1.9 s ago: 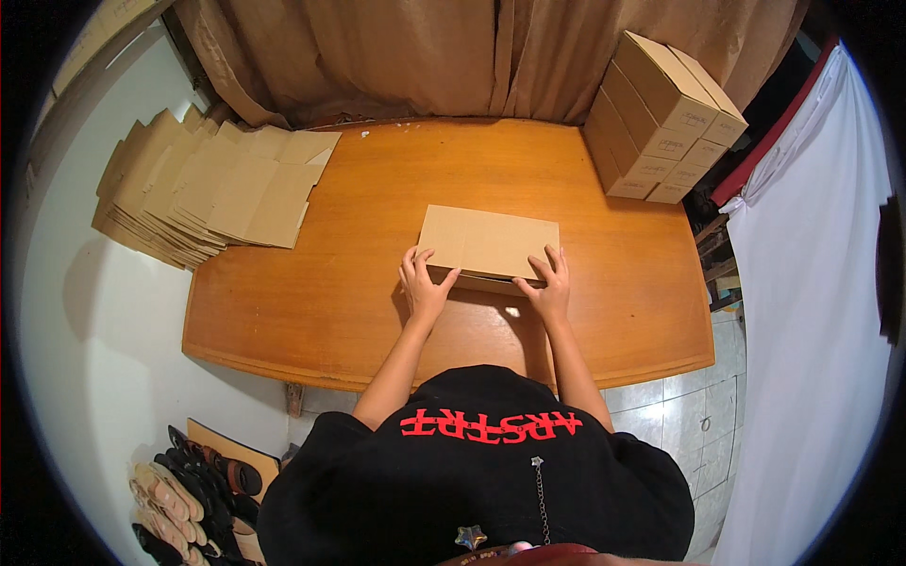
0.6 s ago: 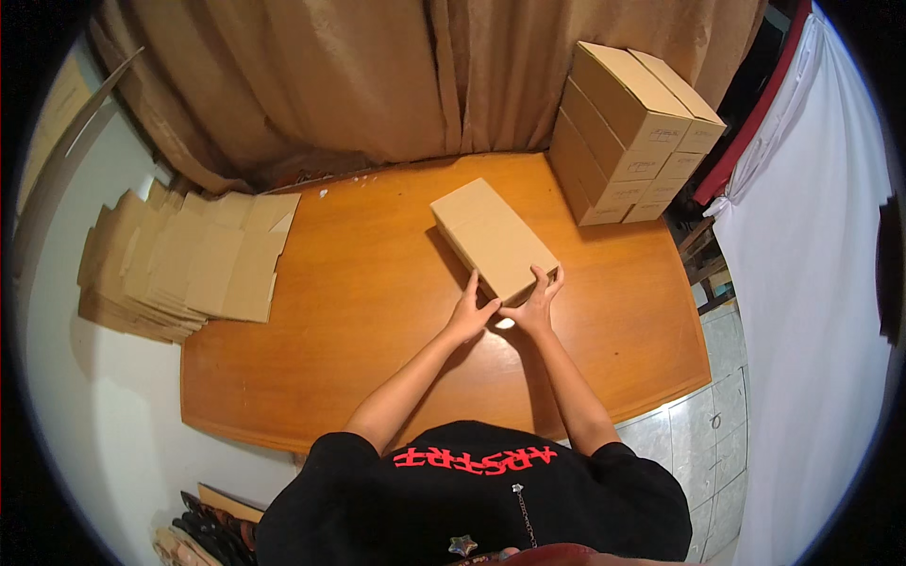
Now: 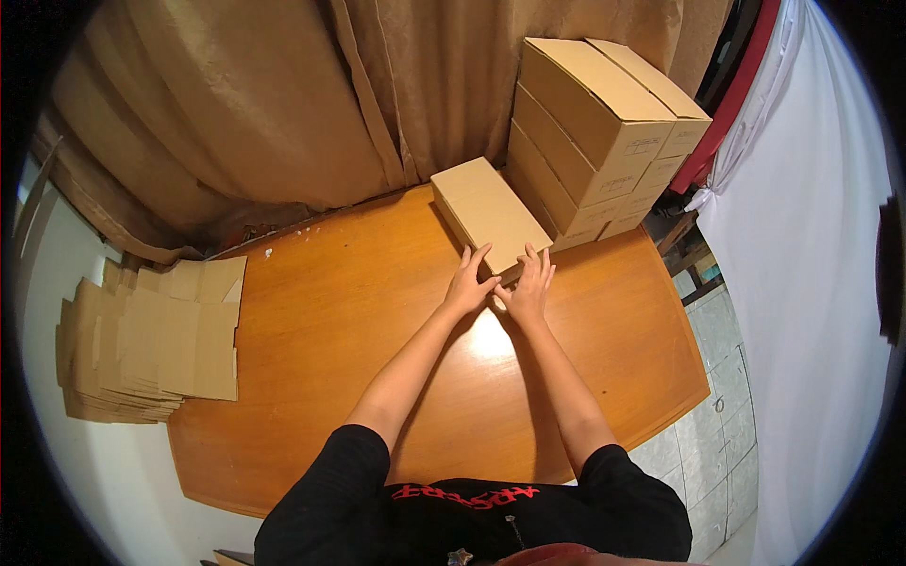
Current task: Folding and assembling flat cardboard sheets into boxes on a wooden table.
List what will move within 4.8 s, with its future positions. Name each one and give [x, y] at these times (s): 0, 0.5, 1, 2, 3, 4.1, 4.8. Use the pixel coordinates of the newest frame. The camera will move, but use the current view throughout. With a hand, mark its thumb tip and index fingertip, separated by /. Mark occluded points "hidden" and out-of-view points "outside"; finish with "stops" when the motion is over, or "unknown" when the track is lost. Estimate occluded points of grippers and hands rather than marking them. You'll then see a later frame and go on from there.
brown cardboard box: [488, 219] [502, 207] stops
brown cardboard box: [184, 333] [184, 333] [184, 333] [184, 333] [194, 344] [230, 357] [258, 393]
brown cardboard box: hidden hidden hidden hidden hidden [223, 394] [223, 343]
left hand: [497, 279]/[487, 243] [496, 265]/[490, 230] [427, 350]/[421, 334] [257, 395]/[246, 394] [238, 385]/[232, 384] [247, 405]/[251, 402] [273, 416]/[282, 408]
right hand: [497, 284]/[521, 256] [511, 277]/[524, 246] [457, 330]/[466, 298] [310, 433]/[292, 407] [289, 418]/[285, 394] [301, 363]/[300, 362] [343, 392]/[349, 375]

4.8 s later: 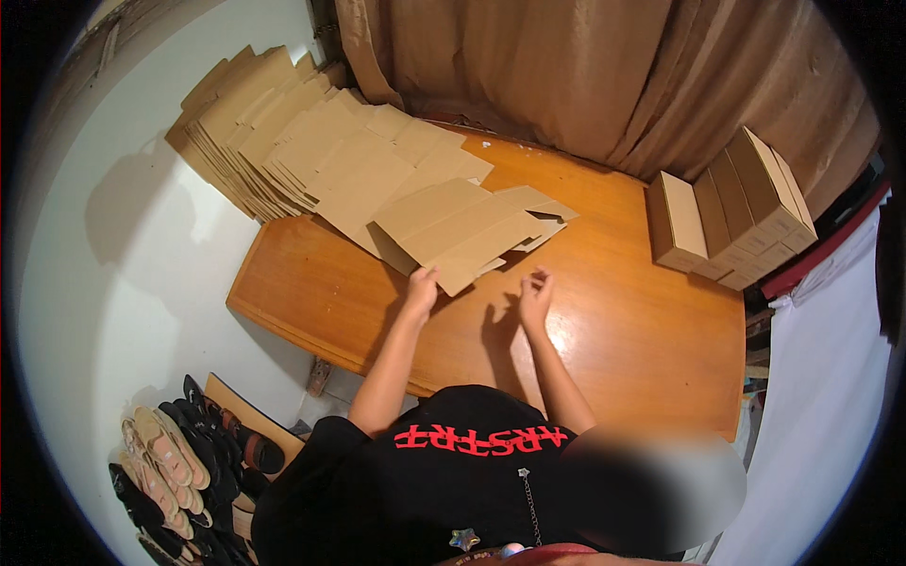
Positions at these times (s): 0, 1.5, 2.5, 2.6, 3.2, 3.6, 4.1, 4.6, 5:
brown cardboard box: [467, 231] [565, 296] [562, 310] [559, 312] [569, 320] [570, 320] [568, 328] stops
left hand: [436, 266]/[444, 265] [518, 277]/[493, 256] [505, 309]/[484, 266] [503, 317]/[482, 269] [505, 328]/[495, 283] [522, 346]/[507, 286] [523, 358]/[506, 276] [524, 355]/[526, 299] [544, 355]/[549, 310]
right hand: [522, 277]/[535, 267] [602, 295]/[601, 285] [601, 331]/[612, 320] [602, 340]/[615, 333] [620, 354]/[638, 334] [627, 343]/[638, 314] [627, 345]/[627, 321] [625, 356]/[634, 326] [652, 355]/[648, 360]

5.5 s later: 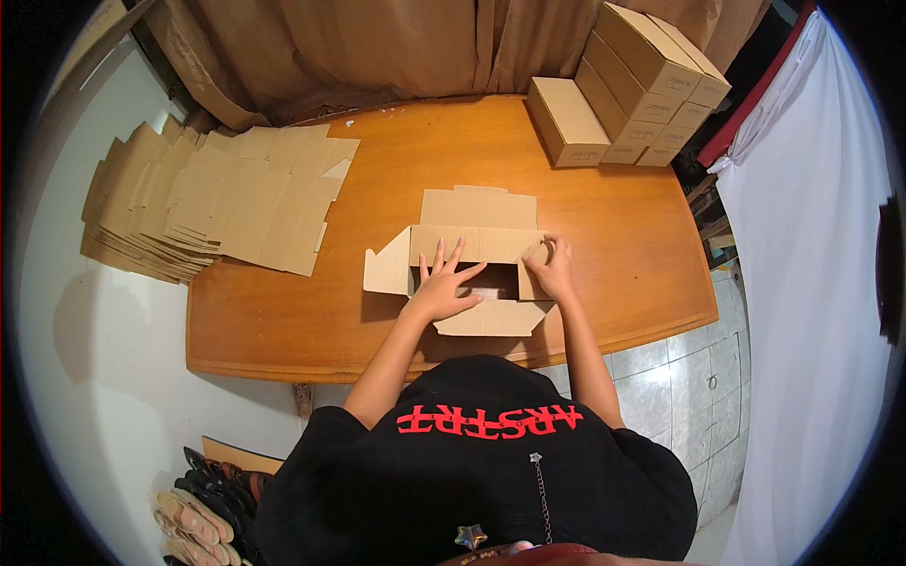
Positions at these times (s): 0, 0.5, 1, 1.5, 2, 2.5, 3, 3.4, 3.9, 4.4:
brown cardboard box: [478, 269] [475, 268] [473, 261] [475, 259] [475, 259] [476, 258] [478, 257] [475, 256] [474, 230] [445, 200]
left hand: [481, 304]/[484, 268] [478, 300]/[474, 268] [403, 262]/[377, 243] [459, 292]/[447, 267] [460, 301]/[456, 285] [453, 313]/[455, 288] [447, 263]/[421, 236] [444, 266]/[410, 238] [426, 255]/[407, 227] [498, 268]/[508, 254]
right hand: [528, 259]/[547, 239] [518, 271]/[543, 232] [510, 268]/[544, 224] [510, 265]/[539, 224] [509, 265]/[542, 224] [510, 262]/[542, 224] [515, 255]/[541, 224] [513, 261]/[542, 224] [527, 222]/[557, 200] [537, 200]/[532, 194]

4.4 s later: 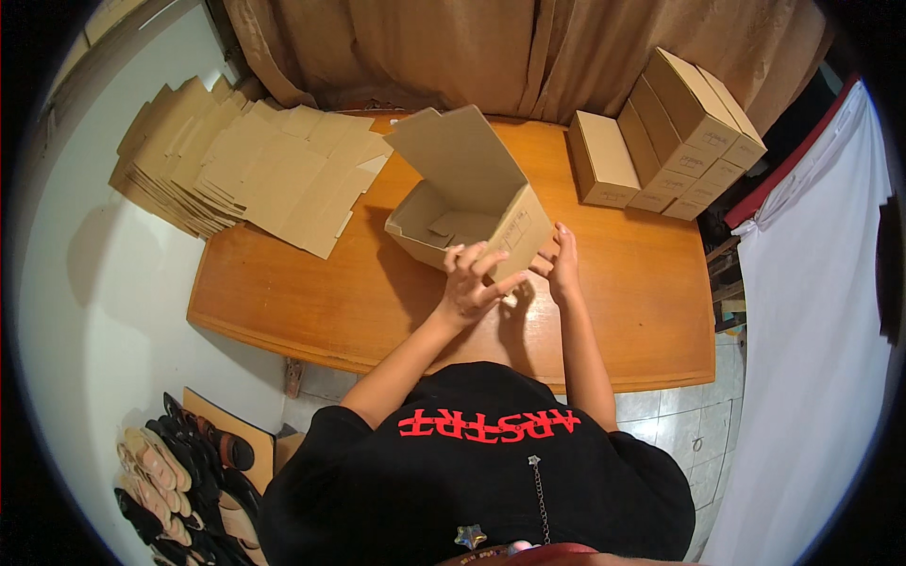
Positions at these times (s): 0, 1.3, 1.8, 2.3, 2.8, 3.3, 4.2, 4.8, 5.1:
brown cardboard box: [470, 212] [499, 249] [500, 246] [496, 248] [489, 239] [600, 138] [617, 139] stops
left hand: [508, 288]/[520, 276] [449, 273]/[429, 252] [464, 269]/[443, 248] [452, 251]/[433, 234] [512, 283]/[475, 266] [599, 196]/[570, 158] [604, 189]/[589, 148] [587, 197]/[583, 157] [548, 234]/[542, 210]
right hand: [559, 230]/[555, 224] [544, 271]/[554, 262] [531, 278]/[542, 263] [517, 311]/[541, 272] [517, 312]/[545, 250] [588, 197]/[636, 175] [619, 192]/[648, 170] [625, 208]/[655, 196] [565, 248]/[585, 226]

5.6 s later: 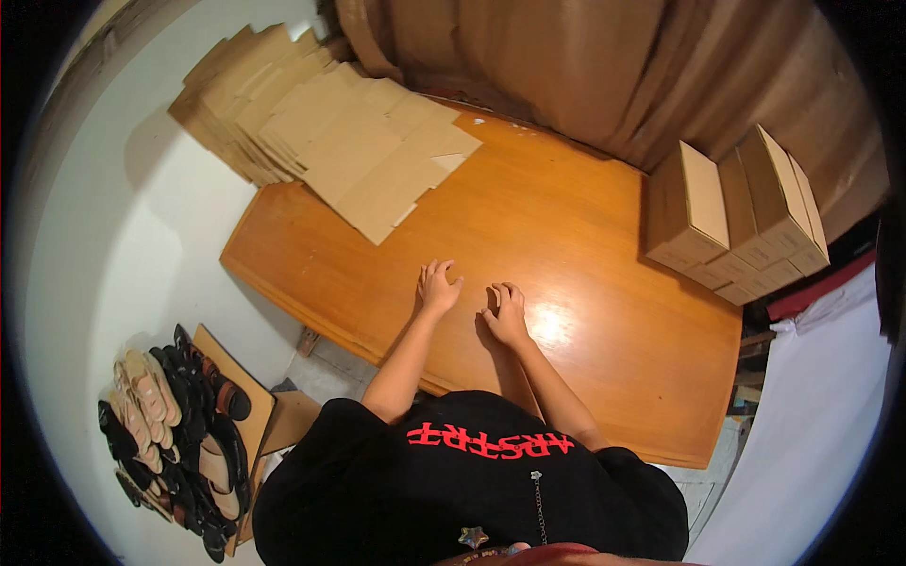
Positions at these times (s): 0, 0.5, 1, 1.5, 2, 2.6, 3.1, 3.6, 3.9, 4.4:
brown cardboard box: [388, 163] [387, 169] [387, 159] [457, 215] [510, 230] [540, 287] [540, 300] [533, 306] [532, 307] [542, 318]
left hand: [461, 280]/[447, 262] [388, 246]/[357, 230] [376, 214]/[358, 210] [394, 223]/[400, 211] [450, 224]/[452, 213] [487, 245]/[483, 223] [459, 259]/[460, 238] [497, 309]/[465, 258] [492, 331]/[464, 256] [486, 337]/[478, 258]
right hand: [487, 311]/[496, 286] [431, 295]/[438, 263] [432, 289]/[441, 259] [497, 256]/[512, 219] [550, 259]/[555, 257] [588, 289]/[593, 280] [603, 293]/[623, 267] [608, 311]/[617, 304] [596, 352]/[615, 345] [595, 354]/[606, 342]

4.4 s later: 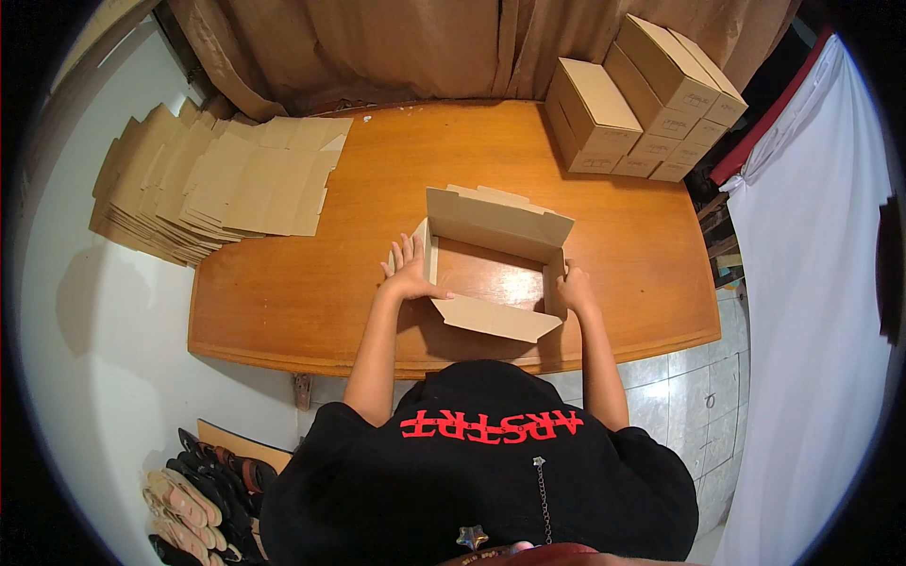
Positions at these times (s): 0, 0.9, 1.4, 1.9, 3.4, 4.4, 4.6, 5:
left hand: [450, 305]/[412, 238] [431, 274]/[434, 230] [444, 289]/[448, 247] [474, 324]/[460, 250] [482, 287]/[467, 261] [465, 263]/[437, 232] [467, 265]/[436, 233] [453, 269]/[429, 254]
right hand: [559, 277]/[565, 262] [547, 277]/[561, 252] [562, 263]/[569, 245] [622, 261]/[595, 268] [529, 267]/[561, 232] [535, 257]/[563, 229] [531, 265]/[564, 230] [534, 257]/[565, 231]

